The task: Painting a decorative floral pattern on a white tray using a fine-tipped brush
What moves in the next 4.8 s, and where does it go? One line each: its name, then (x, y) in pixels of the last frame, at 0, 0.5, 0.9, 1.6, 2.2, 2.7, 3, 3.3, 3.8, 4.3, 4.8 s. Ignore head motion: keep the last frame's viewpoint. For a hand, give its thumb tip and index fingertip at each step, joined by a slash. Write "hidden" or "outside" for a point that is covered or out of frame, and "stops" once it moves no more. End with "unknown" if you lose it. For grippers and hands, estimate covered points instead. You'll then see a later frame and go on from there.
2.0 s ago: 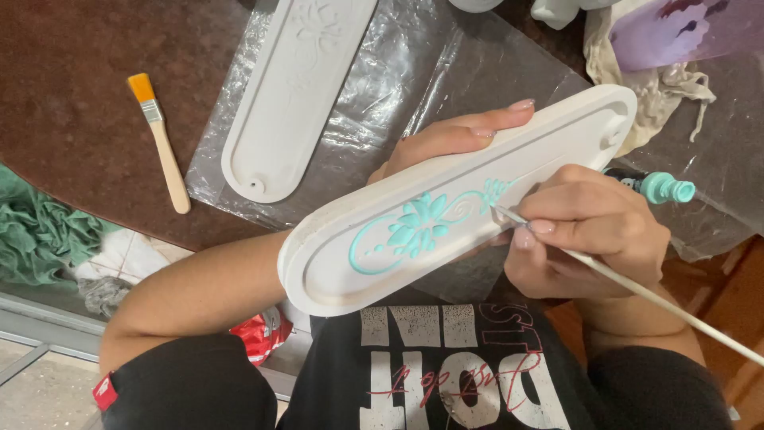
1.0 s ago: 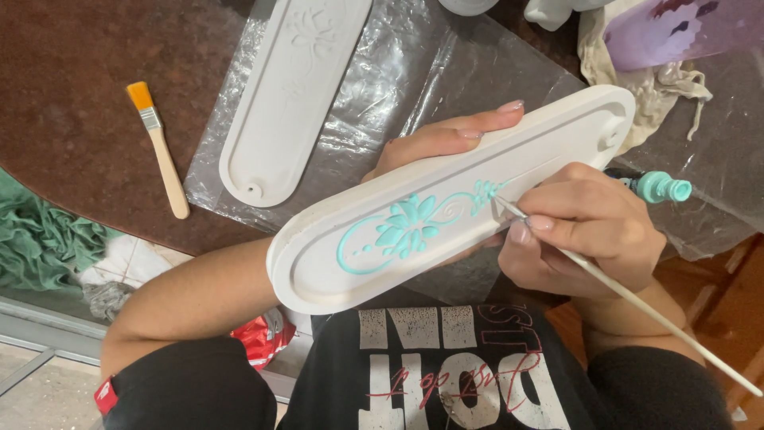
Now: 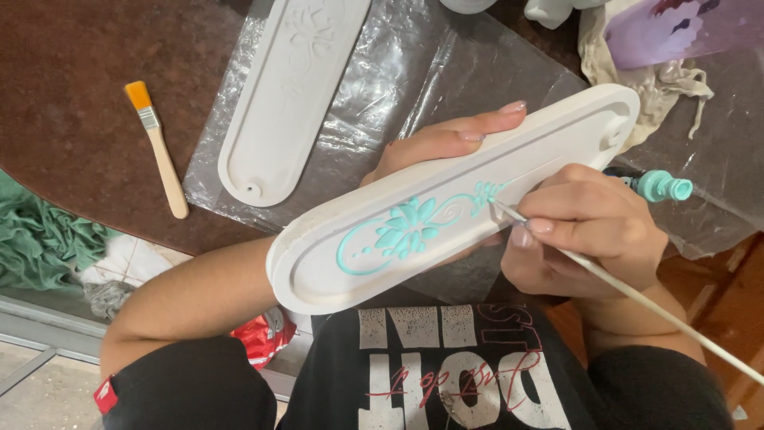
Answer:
fine-tipped white paintbrush: (628, 290) (624, 285) (619, 281) (622, 285) (629, 287) (624, 284) (637, 282) (635, 283) (629, 283) (631, 283) (644, 279)
left hand: (503, 248)/(488, 131) (502, 253)/(490, 134) (509, 244)/(499, 121) (500, 258)/(489, 135) (508, 250)/(500, 121) (508, 250)/(501, 119) (504, 253)/(498, 122) (507, 254)/(501, 121) (510, 249)/(508, 113) (505, 255)/(504, 119) (504, 261)/(506, 122)
right hand: (517, 222)/(542, 228) (517, 219)/(542, 223) (512, 218)/(533, 218) (511, 217)/(536, 221) (516, 214)/(541, 222) (513, 218)/(533, 219) (532, 219)/(557, 218) (526, 221)/(548, 222) (519, 216)/(542, 220) (516, 214)/(544, 222) (538, 217)/(564, 220)

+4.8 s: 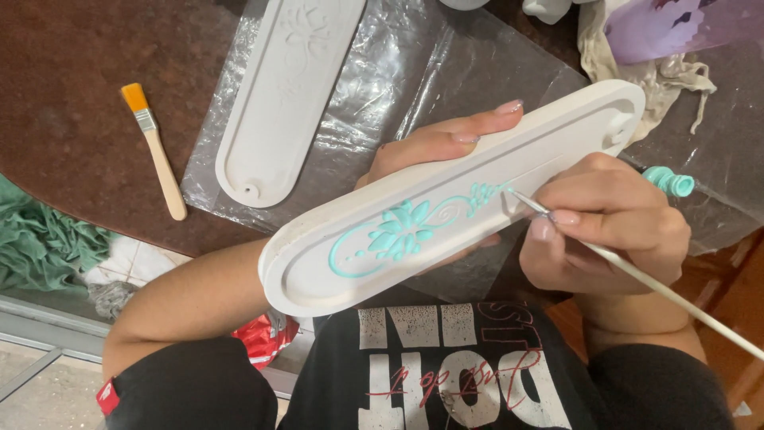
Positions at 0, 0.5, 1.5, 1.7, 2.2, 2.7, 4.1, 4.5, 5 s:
fine-tipped white paintbrush: (643, 277) (634, 278) (631, 283) (628, 286) (629, 284) (630, 285) (626, 292) (619, 293) (625, 289)
left hand: (501, 260)/(501, 120) (505, 255)/(505, 109) (501, 259)/(504, 109) (500, 258)/(503, 109) (497, 264)/(503, 113) (498, 263)/(504, 111) (498, 261)/(511, 102) (500, 261)/(514, 101) (490, 267)/(507, 106)
right hand: (536, 215)/(562, 218) (521, 210)/(547, 216) (518, 219)/(552, 223) (517, 219)/(544, 224) (516, 216)/(546, 224) (522, 219)/(557, 226) (519, 224)/(550, 232) (505, 222)/(536, 233) (519, 225)/(549, 230)

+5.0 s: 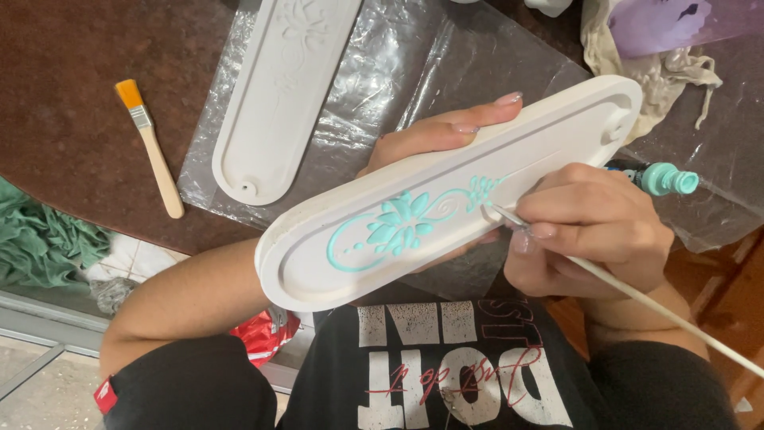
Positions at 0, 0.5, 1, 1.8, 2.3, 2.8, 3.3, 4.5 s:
white oval tray with turquoise floral pattern: (450, 197) (455, 199) (457, 209) (467, 134) (480, 147) (480, 147) (483, 150) (483, 154)
fine-tipped white paintbrush: (625, 290) (628, 289) (711, 263) (702, 242) (678, 260) (647, 240) stops
left hand: (490, 268)/(507, 106) (505, 266)/(525, 93) (500, 287)/(523, 104) (395, 148)/(470, 144) (415, 171)/(482, 180) (419, 183)/(488, 187) (421, 187)/(490, 213) (419, 190)/(491, 211)
right hand: (519, 225)/(549, 230) (518, 225)/(539, 233) (607, 204)/(646, 224) (593, 185)/(599, 183) (562, 193)/(577, 190) (540, 179)/(558, 176) stops

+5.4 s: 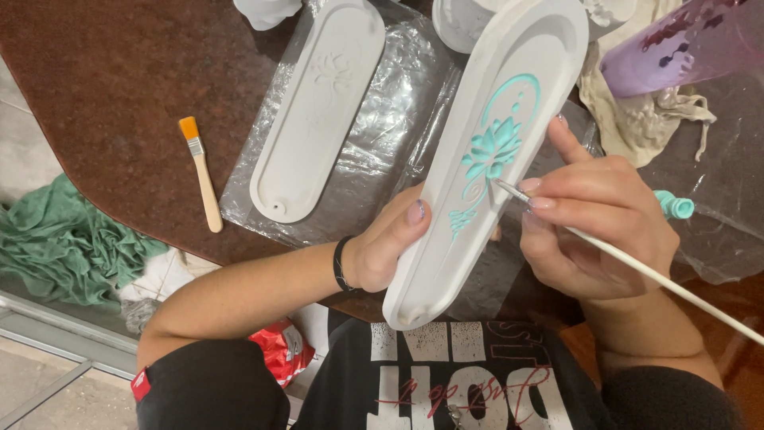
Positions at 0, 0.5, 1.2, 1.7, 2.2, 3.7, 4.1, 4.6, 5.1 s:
fine-tipped white paintbrush: (632, 262) (637, 263) (631, 262) (631, 264) (628, 271) (596, 270) (592, 274) (625, 250) (615, 248)
left hand: (423, 206)/(485, 218) (425, 205)/(485, 226) (425, 205)/(484, 226) (423, 207)/(488, 230) (412, 193)/(479, 200) (415, 193)/(474, 208) (417, 193)/(477, 205) (422, 213)/(492, 227) (425, 214)/(491, 219)
right hand: (530, 208)/(542, 201) (531, 209)/(544, 205) (532, 208)/(544, 204) (530, 217)/(541, 211) (527, 222)/(538, 211) (503, 231)/(509, 220) (499, 237)/(501, 227) (532, 203)/(543, 198) (529, 201)/(535, 196)

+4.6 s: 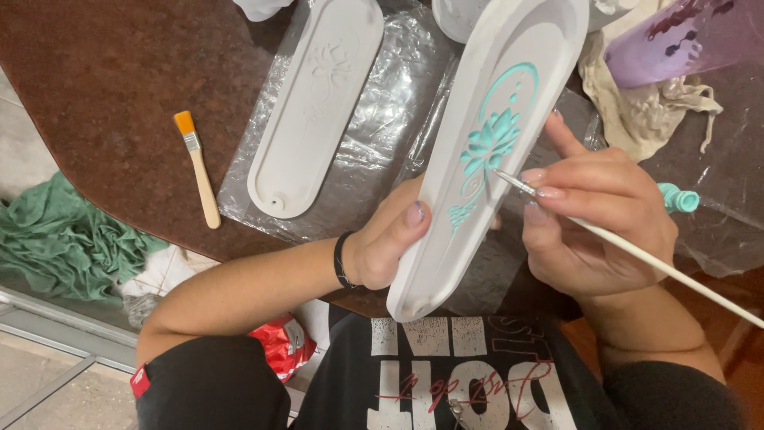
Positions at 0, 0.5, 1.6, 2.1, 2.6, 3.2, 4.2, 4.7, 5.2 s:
white oval tray with turquoise floral pattern: (479, 171) (479, 171) (479, 173) (478, 172) (467, 162) (466, 167) (478, 207) stops
fine-tipped white paintbrush: (629, 247) (619, 246) (596, 265) (648, 267) (582, 184) (559, 183) (618, 271) stops
left hand: (420, 211)/(492, 224) (423, 211)/(491, 215) (425, 210)/(480, 208) (419, 204)/(473, 216) (420, 128)/(493, 183) (425, 129)/(494, 173) (451, 182)/(487, 241) stops
right hand: (533, 199)/(544, 194) (530, 197)/(537, 192) (511, 228)/(514, 220) (557, 221)/(567, 223) (526, 175)/(532, 174) (513, 174)/(522, 173) (524, 230)/(539, 225) (520, 228)/(529, 223) (518, 233)/(527, 225)

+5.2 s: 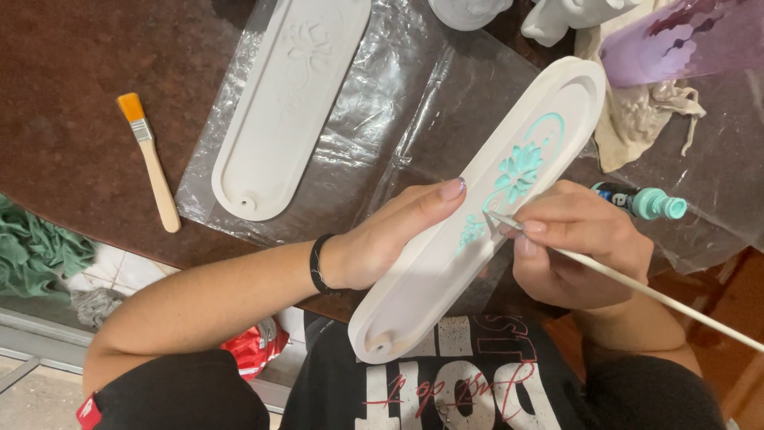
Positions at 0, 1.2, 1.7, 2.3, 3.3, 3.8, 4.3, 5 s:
white oval tray with turquoise floral pattern: (483, 209) (484, 208) (483, 208) (482, 206) (484, 206) (484, 207) (486, 208) (449, 151)
fine-tipped white paintbrush: (627, 281) (626, 279) (629, 276) (625, 275) (628, 274) (633, 268) (634, 264) (590, 178)
left hand: (459, 186)/(488, 248) (459, 186)/(491, 251) (458, 185)/(489, 252) (457, 185)/(486, 252) (456, 186)/(492, 245) (455, 187)/(488, 253) (457, 188)/(491, 251) (389, 169)/(460, 171)
right hand: (523, 236)/(536, 230) (523, 237)/(536, 234) (527, 236)/(538, 232) (523, 234)/(535, 231) (527, 232)/(540, 230) (530, 226)/(543, 225) (532, 225)/(548, 218) (525, 167)/(528, 174)

